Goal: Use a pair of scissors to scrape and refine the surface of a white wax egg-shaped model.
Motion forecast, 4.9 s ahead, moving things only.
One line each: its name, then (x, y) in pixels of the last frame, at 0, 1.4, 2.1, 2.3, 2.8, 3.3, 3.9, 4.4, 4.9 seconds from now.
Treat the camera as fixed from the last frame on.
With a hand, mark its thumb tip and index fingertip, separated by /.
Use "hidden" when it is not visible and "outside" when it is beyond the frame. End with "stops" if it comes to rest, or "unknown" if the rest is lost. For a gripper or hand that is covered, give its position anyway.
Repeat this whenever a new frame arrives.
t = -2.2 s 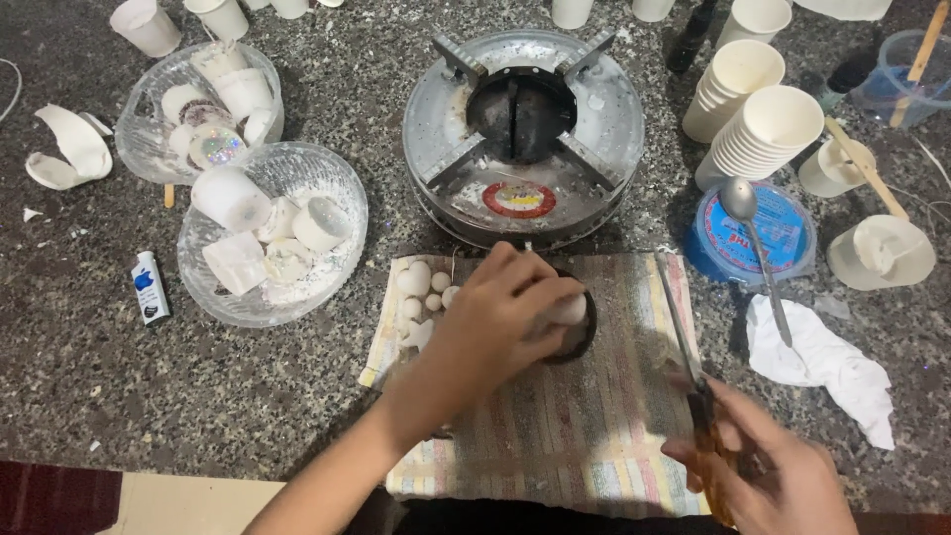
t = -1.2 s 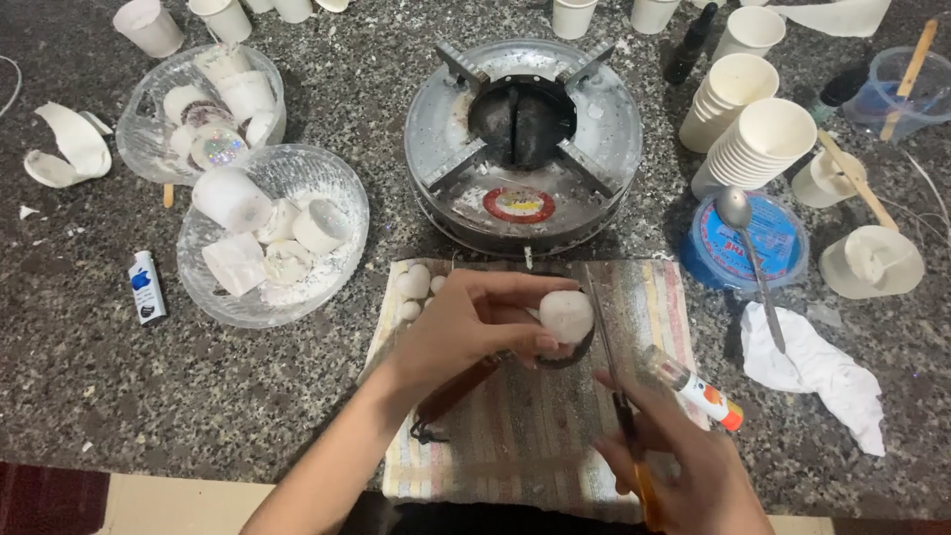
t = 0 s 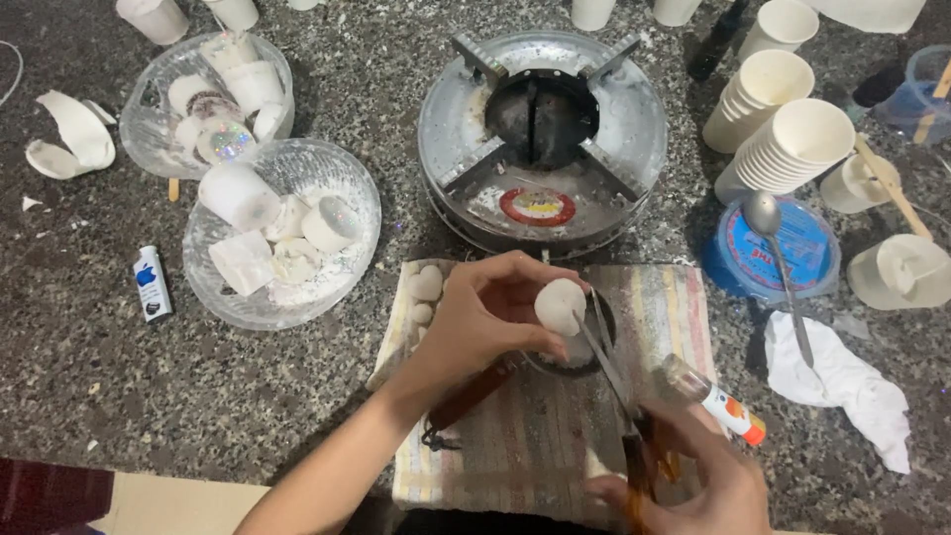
scissors with orange and black handles: (630, 422) (615, 426) (608, 427) (612, 425) (609, 422) (613, 423) (613, 419) (616, 424) (621, 423)
right hand: (591, 479)/(632, 413) (579, 468)/(607, 429) (551, 480)/(605, 429) (545, 491)/(620, 430) (556, 457)/(616, 445) (569, 451)/(621, 435) (568, 456)/(617, 402) (560, 470)/(630, 366) (576, 449)/(625, 407)

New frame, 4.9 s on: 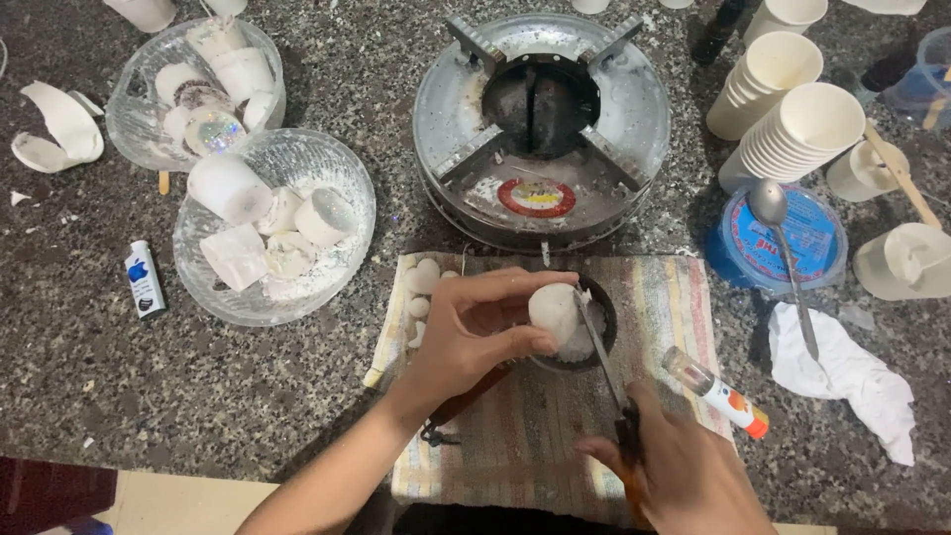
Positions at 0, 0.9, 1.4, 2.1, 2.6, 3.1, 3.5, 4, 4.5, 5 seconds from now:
white wax egg-shaped model: (554, 309) (562, 315) (561, 313) (562, 303) (558, 300) (560, 297) (561, 301) (562, 307) (540, 294) (579, 325)
scissors with orange and black handles: (624, 413) (636, 420) (636, 420) (627, 411) (628, 405) (629, 405) (631, 404) (634, 405) (641, 408) (677, 384)
left hand: (556, 346)/(569, 280) (567, 346)/(576, 283) (565, 347)/(574, 280) (562, 339)/(574, 274) (557, 332)/(571, 273) (550, 320)/(574, 266) (558, 336)/(574, 271) (554, 339)/(572, 275) (554, 341)/(549, 270) (585, 319)/(567, 330)
right hand: (579, 440)/(628, 397) (575, 493)/(636, 388) (596, 457)/(631, 343) (578, 436)/(635, 373) (580, 435)/(636, 392) (587, 422)/(642, 368) (583, 431)/(639, 363) (588, 427)/(634, 352) (592, 445)/(653, 443) (674, 421)/(725, 387)

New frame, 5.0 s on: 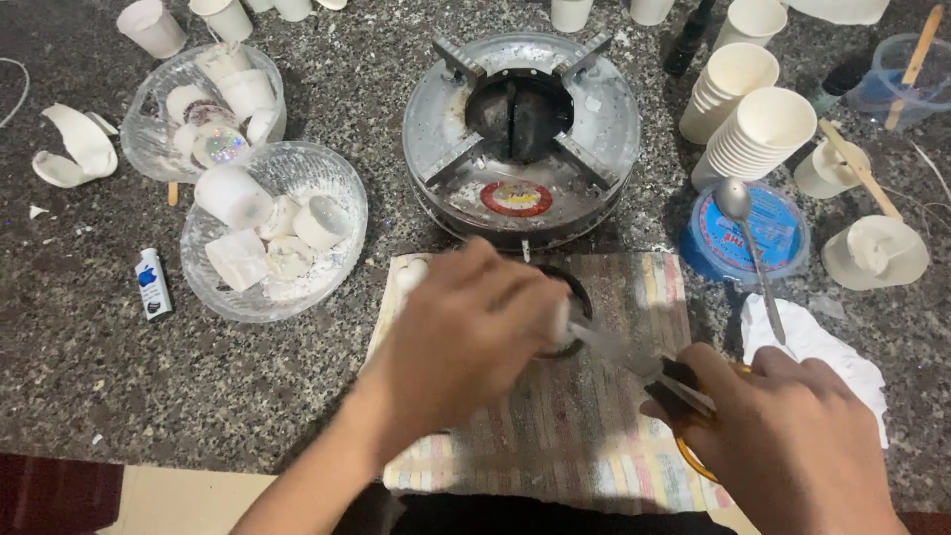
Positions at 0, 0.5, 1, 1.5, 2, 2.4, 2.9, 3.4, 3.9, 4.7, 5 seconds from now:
white wax egg-shaped model: (559, 320) (524, 282) (523, 302) (515, 272) (530, 276) (514, 276) (518, 265) (547, 278) (557, 304) (536, 318) (539, 312)
scissors with orange and black handles: (661, 380) (715, 285) (628, 249) (619, 246) (577, 258) (611, 270) (667, 365) (677, 360) (640, 365) (622, 378) (624, 375)
left hand: (564, 314)/(548, 325) (529, 304)/(526, 254) (541, 333)/(529, 276) (534, 301)/(521, 243) (544, 299)/(528, 248) (533, 322)/(523, 239) (528, 278)/(548, 231) (551, 305)/(545, 235) (562, 326)/(577, 276) (525, 323)/(540, 294) (527, 313)/(550, 293)
right hand: (659, 416)/(706, 382) (707, 330)/(730, 313) (621, 264)/(651, 247) (606, 284)/(615, 272) (585, 280)/(586, 253) (569, 283)/(581, 243) (625, 386)/(640, 344) (636, 385)/(638, 332) (591, 427)/(656, 392) (586, 421)/(633, 376) (586, 420)/(634, 374)

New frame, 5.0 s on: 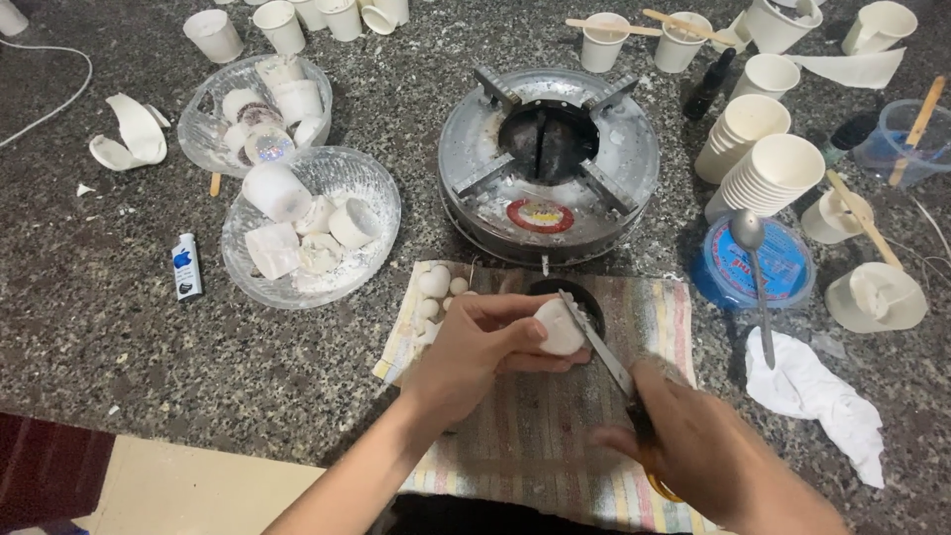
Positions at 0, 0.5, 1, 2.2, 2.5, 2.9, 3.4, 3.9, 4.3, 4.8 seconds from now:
white wax egg-shaped model: (560, 327) (554, 325) (551, 323) (545, 326) (541, 316) (548, 327) (540, 320) (541, 308) (544, 322) (537, 313)
scissors with orange and black handles: (633, 400) (624, 393) (621, 395) (613, 398) (629, 393) (638, 392) (630, 392) (639, 391) (640, 399) (631, 404)
left hand: (550, 325)/(571, 311) (549, 323)/(569, 312) (540, 321)/(557, 301) (546, 337)/(550, 307) (540, 320)/(550, 307) (543, 332)/(557, 312) (536, 327)/(548, 305) (552, 331)/(556, 296) (554, 348)/(559, 311) (548, 326)/(559, 309)
right hand: (594, 439)/(643, 400) (583, 434)/(629, 398) (581, 432)/(631, 400) (570, 433)/(620, 400) (586, 446)/(635, 398) (600, 435)/(648, 399) (594, 431)/(636, 400) (591, 447)/(645, 398) (593, 448)/(656, 412) (593, 444)/(643, 419)

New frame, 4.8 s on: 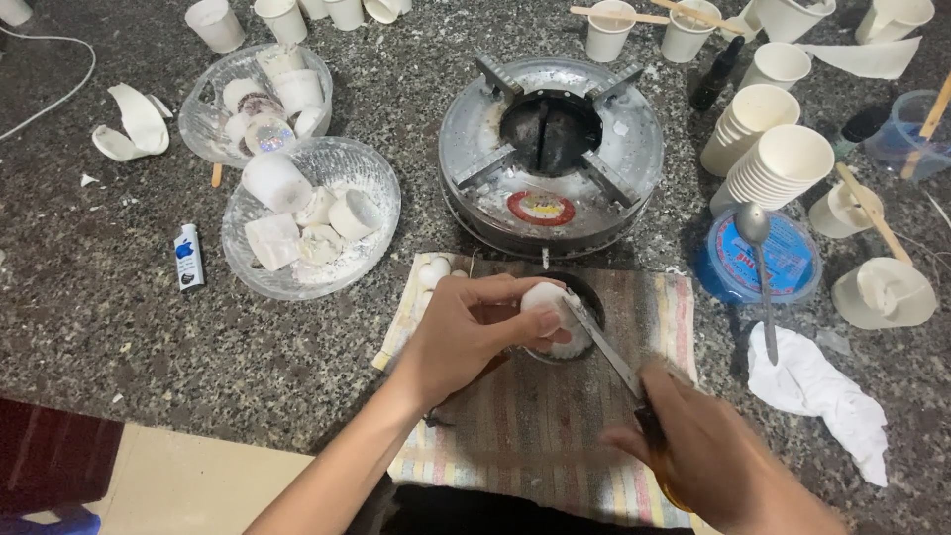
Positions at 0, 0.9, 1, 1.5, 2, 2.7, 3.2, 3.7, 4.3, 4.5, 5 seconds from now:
scissors with orange and black handles: (639, 398) (631, 402) (629, 402) (634, 401) (635, 403) (638, 409) (626, 405) (611, 411) (595, 414) (598, 412) (604, 412)
left hand: (556, 319)/(568, 301) (566, 330)/(557, 314) (564, 327)/(558, 311) (568, 336)/(563, 318) (559, 326)/(564, 295) (554, 320)/(561, 276) (548, 320)/(543, 266) (550, 310)/(546, 266) (537, 300)/(538, 269) (536, 298)/(537, 268) (539, 301)/(544, 273)
right hand: (600, 438)/(651, 414) (592, 447)/(635, 397) (590, 446)/(635, 404) (588, 456)/(640, 409) (597, 452)/(632, 404) (594, 449)/(635, 439) (619, 446)/(621, 442) (599, 459)/(604, 446) (572, 454)/(581, 448) (573, 447)/(586, 450) (586, 449)/(595, 450)

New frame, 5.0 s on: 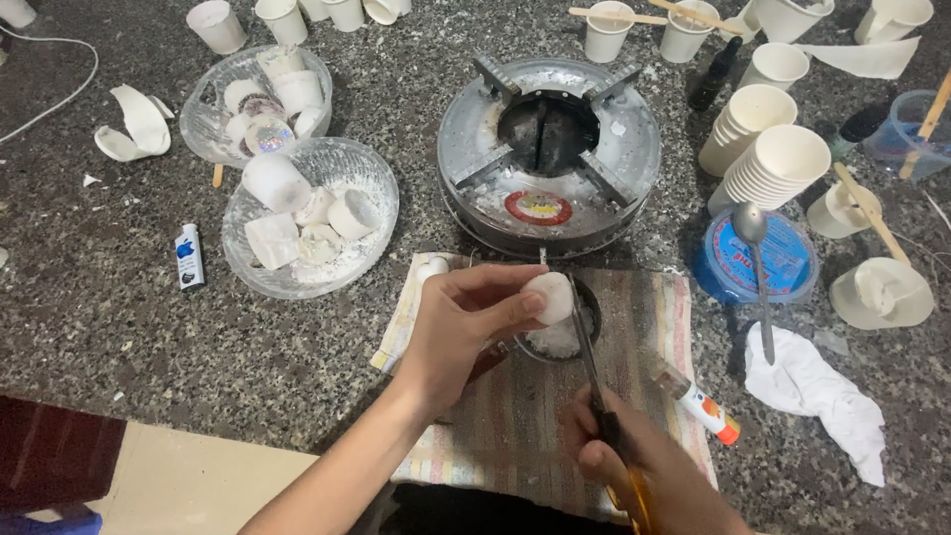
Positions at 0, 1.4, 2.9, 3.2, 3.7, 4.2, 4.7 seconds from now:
left hand: (538, 301)/(543, 272) (556, 322)/(560, 280) (554, 315)/(557, 267) (552, 316)/(547, 284) (550, 309)/(559, 280) (551, 311)/(543, 286) (553, 313)/(550, 269)
right hand: (585, 448)/(594, 449) (590, 441)/(596, 449) (599, 455)/(598, 438) (585, 441)/(597, 443) (600, 454)/(607, 448) (604, 448)/(607, 453) (631, 430)/(603, 443)

